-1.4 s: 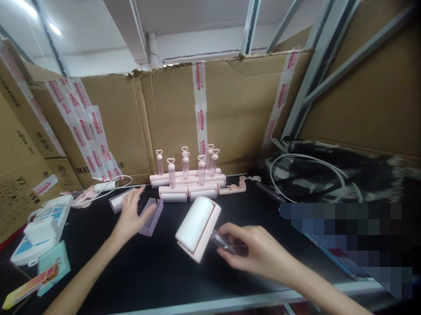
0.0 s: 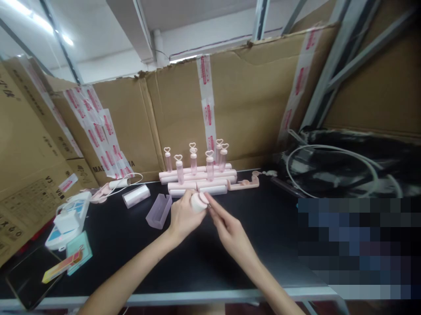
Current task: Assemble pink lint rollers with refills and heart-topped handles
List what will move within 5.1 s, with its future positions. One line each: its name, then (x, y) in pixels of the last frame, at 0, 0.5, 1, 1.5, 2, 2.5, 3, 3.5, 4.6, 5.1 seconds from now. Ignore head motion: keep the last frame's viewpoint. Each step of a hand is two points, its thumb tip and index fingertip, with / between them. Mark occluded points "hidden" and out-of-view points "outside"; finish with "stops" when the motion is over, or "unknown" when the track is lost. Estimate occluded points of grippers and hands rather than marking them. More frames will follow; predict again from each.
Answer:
small metal screwdriver: (220, 211) (236, 195) (198, 190) (163, 186) (164, 186) (164, 166) hidden hidden hidden hidden
white lint refill roll: (198, 203) (217, 197) (160, 196) (147, 194) (150, 196) (148, 186) (143, 167) (165, 203) (138, 204) (138, 204)
pink roller frame: (204, 199) (224, 191) (240, 207) (240, 207) (240, 207) (240, 207) (240, 207) (240, 207) (225, 258) (250, 234)
translucent purple handle: hidden hidden hidden (245, 195) (245, 195) (245, 195) (245, 195) (245, 195) (246, 252) (254, 207)
round pink end cap: hidden hidden (164, 196) (147, 191) (151, 192) (151, 206) (151, 206) hidden hidden hidden
left hand: (204, 205)/(199, 197) (230, 195)/(216, 188) (167, 198)/(164, 186) (154, 197)/(154, 188) (153, 202)/(157, 192) (160, 189)/(148, 179) (144, 159)/(136, 158) (170, 212)/(160, 196) (222, 257)/(225, 256) unknown
right hand: (211, 211)/(205, 193) (237, 197)/(230, 184) unknown

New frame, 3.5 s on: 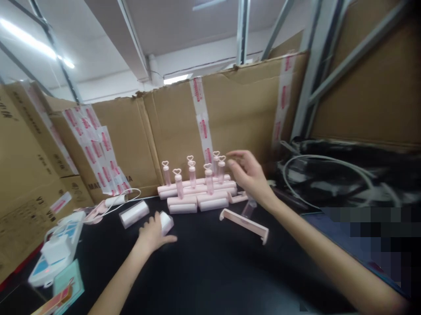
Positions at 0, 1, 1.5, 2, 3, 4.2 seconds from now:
white lint refill roll: (164, 222) (135, 225) stops
pink roller frame: (245, 224) (235, 287) (258, 256) (275, 233) hidden (264, 205)
translucent purple handle: (249, 209) (257, 279) (258, 223) (258, 196) hidden (253, 196)
white lint refill roll: (214, 204) (214, 204) (214, 204) (214, 204) (200, 253) (153, 266)
pink roller frame: (212, 197) (212, 197) (212, 197) (212, 197) (203, 247) (152, 261)
clear purple roller cover: (214, 207) (214, 207) (214, 207) (214, 207) (199, 260) (154, 273)
translucent purple handle: (210, 184) (210, 184) (210, 184) (210, 184) (208, 218) (189, 252)
pink heart handle topper: (208, 170) (208, 170) (208, 170) (208, 170) (216, 206) (206, 249)
left hand: (171, 231)/(159, 213) (231, 285)/(234, 283) unknown
right hand: (227, 165)/(225, 158) (272, 307)/(258, 288) unknown

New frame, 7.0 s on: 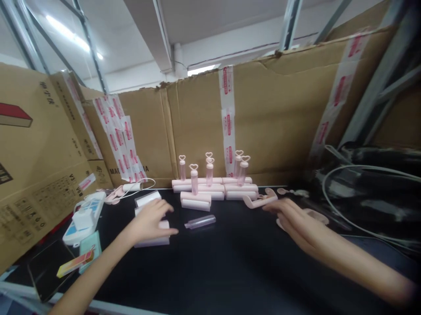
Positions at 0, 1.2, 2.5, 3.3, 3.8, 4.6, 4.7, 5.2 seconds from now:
small metal screwdriver: hidden hidden (249, 190) (228, 205) (215, 213) (210, 222) stops
white lint refill roll: (153, 234) (209, 222) (229, 186) (247, 185) (188, 203) (189, 214) stops
pink roller frame: (153, 227) (214, 209) (235, 179) (258, 193) (308, 222) stops
clear purple roller cover: (153, 240) (198, 229) (201, 233) stops
round pink end cap: hidden hidden hidden hidden (195, 200) (195, 211) stops
left hand: (176, 229)/(174, 214) (202, 237)/(189, 202) (241, 190)/(229, 185) (259, 191)/(245, 181) (196, 206)/(187, 195) (195, 217)/(188, 205) stops

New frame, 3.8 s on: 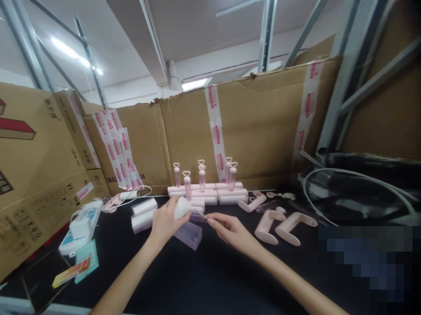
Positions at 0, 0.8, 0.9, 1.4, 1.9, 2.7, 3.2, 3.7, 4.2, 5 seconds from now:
small metal screwdriver: (205, 216) (201, 225) (200, 225) (200, 226) (199, 225) (197, 230) (197, 229) (197, 227) (185, 191) hidden
white lint refill roll: (181, 208) (182, 218) (181, 218) (180, 218) (182, 225) (179, 219) (179, 219) (168, 221) (183, 207) (190, 234)
round pink end cap: (186, 205) (187, 215) (186, 215) (185, 215) (188, 222) (183, 216) (184, 216) (183, 231) (183, 231) hidden
left hand: (188, 210)/(180, 200) (188, 221)/(181, 210) (187, 221)/(180, 210) (186, 220)/(179, 210) (186, 229)/(179, 221) (183, 224)/(178, 215) (183, 222)/(176, 215) (177, 223)/(166, 219) (190, 209)/(183, 198) (195, 253)/(196, 220)
right hand: (208, 219)/(203, 222) (204, 225)/(197, 230) (205, 225)/(197, 230) (204, 227)/(198, 234) (201, 225)/(194, 232) (201, 230)/(196, 242) (201, 229)/(194, 238) (201, 225)/(196, 233) (186, 186)/(183, 186) (222, 181)/(220, 189)

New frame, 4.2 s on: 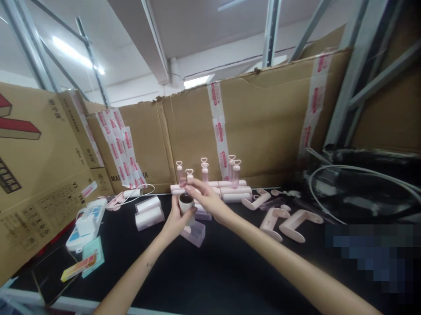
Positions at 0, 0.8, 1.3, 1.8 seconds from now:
white lint refill roll: (186, 205) (194, 231) (154, 232) (142, 221)
clear purple roller cover: (193, 232) (195, 238) (157, 237) (141, 228)
left hand: (193, 207)/(186, 196) (198, 251)/(199, 218) (156, 238)/(159, 220) (178, 216)/(169, 192)
right hand: (189, 183)/(186, 183) (226, 178)/(223, 187) (213, 223)/(212, 218) unknown

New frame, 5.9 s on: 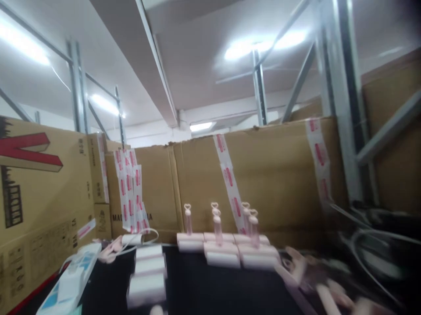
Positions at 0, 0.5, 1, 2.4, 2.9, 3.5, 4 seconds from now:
small metal screwdriver: hidden hidden hidden hidden hidden (234, 285) (225, 305)
pink lint roller head with white roll: hidden outside outside outside (224, 289) (197, 309) (198, 299)
clear purple roller cover: hidden outside outside outside outside (219, 294) (219, 294)

